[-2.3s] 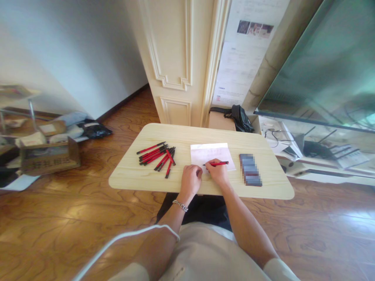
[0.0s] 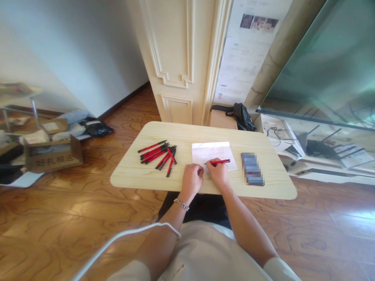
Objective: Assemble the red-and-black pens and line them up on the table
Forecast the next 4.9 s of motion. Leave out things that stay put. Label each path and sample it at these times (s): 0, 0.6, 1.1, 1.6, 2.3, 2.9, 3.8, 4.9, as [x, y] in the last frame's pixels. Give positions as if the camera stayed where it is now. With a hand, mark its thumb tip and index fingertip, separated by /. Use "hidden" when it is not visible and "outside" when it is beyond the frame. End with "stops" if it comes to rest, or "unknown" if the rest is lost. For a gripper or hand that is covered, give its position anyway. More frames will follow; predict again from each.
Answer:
red-and-black pen: [217, 162] [237, 157] [238, 161] [223, 163] [240, 145] [239, 142] stops
left hand: [202, 171]/[204, 172] [201, 171]/[203, 168] [200, 169]/[202, 167] [217, 166]/[216, 161] [222, 162]/[219, 157] [213, 171]/[212, 167] [192, 169]/[191, 167] [169, 155]/[167, 155]
right hand: [209, 162]/[209, 164] [232, 152]/[233, 149] [255, 151]/[242, 154] [241, 155]/[234, 156] [241, 150]/[240, 151] [237, 143]/[242, 142] [235, 142]/[230, 147] [209, 169]/[206, 170]

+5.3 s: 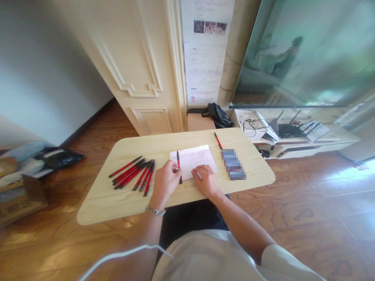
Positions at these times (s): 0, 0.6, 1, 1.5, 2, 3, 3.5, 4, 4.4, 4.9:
red-and-black pen: [179, 166] [193, 171] [192, 172] [192, 172] [192, 171] [193, 170] [185, 169] [192, 174] [191, 175] [192, 184]
left hand: [179, 170]/[177, 168] [194, 172]/[191, 176] [182, 177]/[180, 178] [182, 177]/[181, 179] [183, 177]/[181, 180] [190, 175]/[189, 176] [188, 172]/[188, 172] [194, 176]/[193, 173] [193, 174]/[193, 180] [193, 175]/[195, 179]
right hand: [194, 172]/[191, 172] [198, 172]/[196, 172] [202, 168]/[199, 168] [199, 169]/[199, 172] [188, 168]/[194, 168] [194, 165]/[192, 167] [194, 174]/[192, 174] [193, 159]/[192, 160] [191, 161]/[187, 167] [192, 161]/[188, 165]

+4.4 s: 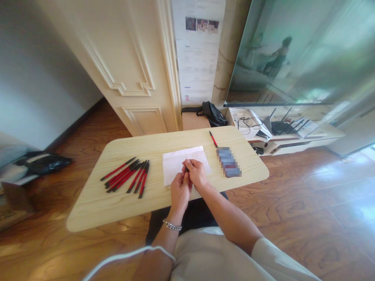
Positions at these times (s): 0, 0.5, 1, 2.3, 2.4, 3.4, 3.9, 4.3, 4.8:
red-and-black pen: [187, 175] [188, 183] [188, 185] [187, 185] [187, 185] [181, 195] [178, 195] [183, 194] [183, 194]
black pen grip tip: hidden hidden hidden hidden hidden [185, 157] [179, 166] stops
thin pen ink refill: hidden hidden hidden hidden hidden [180, 173] [175, 174] [183, 174] [187, 168]
left hand: [189, 173]/[189, 180] [189, 175]/[192, 178] [189, 175]/[190, 173] [188, 176]/[189, 176] [188, 176]/[189, 176] [182, 181]/[184, 180] [178, 181]/[180, 180] [184, 180]/[186, 179] [184, 180]/[186, 180]
right hand: [187, 160]/[183, 166] [188, 161]/[183, 164] [185, 164]/[185, 165] [184, 165]/[182, 165] [184, 166]/[183, 165] [182, 157]/[184, 154] [178, 166]/[180, 168] [183, 168]/[183, 172] [186, 167]/[190, 169]

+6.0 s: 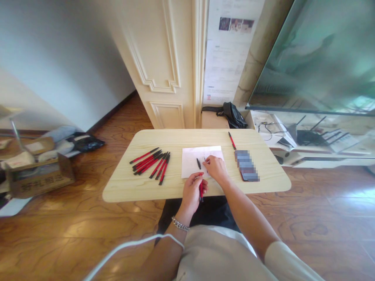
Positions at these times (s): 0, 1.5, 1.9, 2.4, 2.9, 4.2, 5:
red-and-black pen: [201, 189] [203, 189] [204, 178] [217, 162] [215, 163] [216, 162] [199, 167]
left hand: [203, 176]/[204, 175] [205, 176]/[204, 173] [202, 171]/[199, 166] [201, 170]/[199, 165] [198, 173]/[197, 170] [199, 175]/[198, 176] [203, 170]/[202, 167]
right hand: [205, 162]/[206, 163] [209, 161]/[208, 161] [204, 177]/[204, 176] [217, 163]/[217, 160] [215, 163]/[215, 163] [213, 159]/[216, 160] [209, 159]/[206, 159]

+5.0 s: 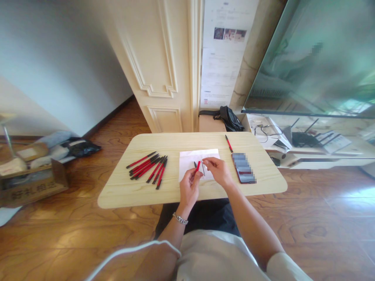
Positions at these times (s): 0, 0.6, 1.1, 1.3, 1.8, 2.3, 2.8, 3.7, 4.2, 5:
thin pen ink refill: [203, 169] [203, 169] [203, 169] [203, 169] [203, 169] [203, 169] [207, 160] [202, 162] [202, 162] [196, 160]

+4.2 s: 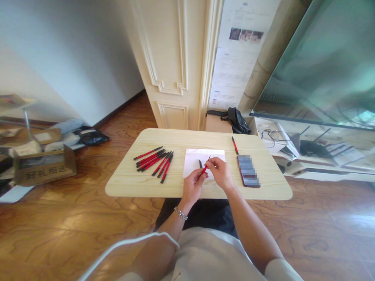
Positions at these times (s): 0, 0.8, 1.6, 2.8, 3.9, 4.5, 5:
black pen grip tip: [200, 164] [200, 164] [200, 164] [200, 164] [213, 147] [213, 148] [207, 158]
right hand: [209, 163]/[207, 165] [206, 163]/[206, 163] [216, 149]/[214, 147] [202, 162]/[203, 163] [215, 146]/[216, 140] [216, 147]/[216, 141] [208, 158]/[208, 153]

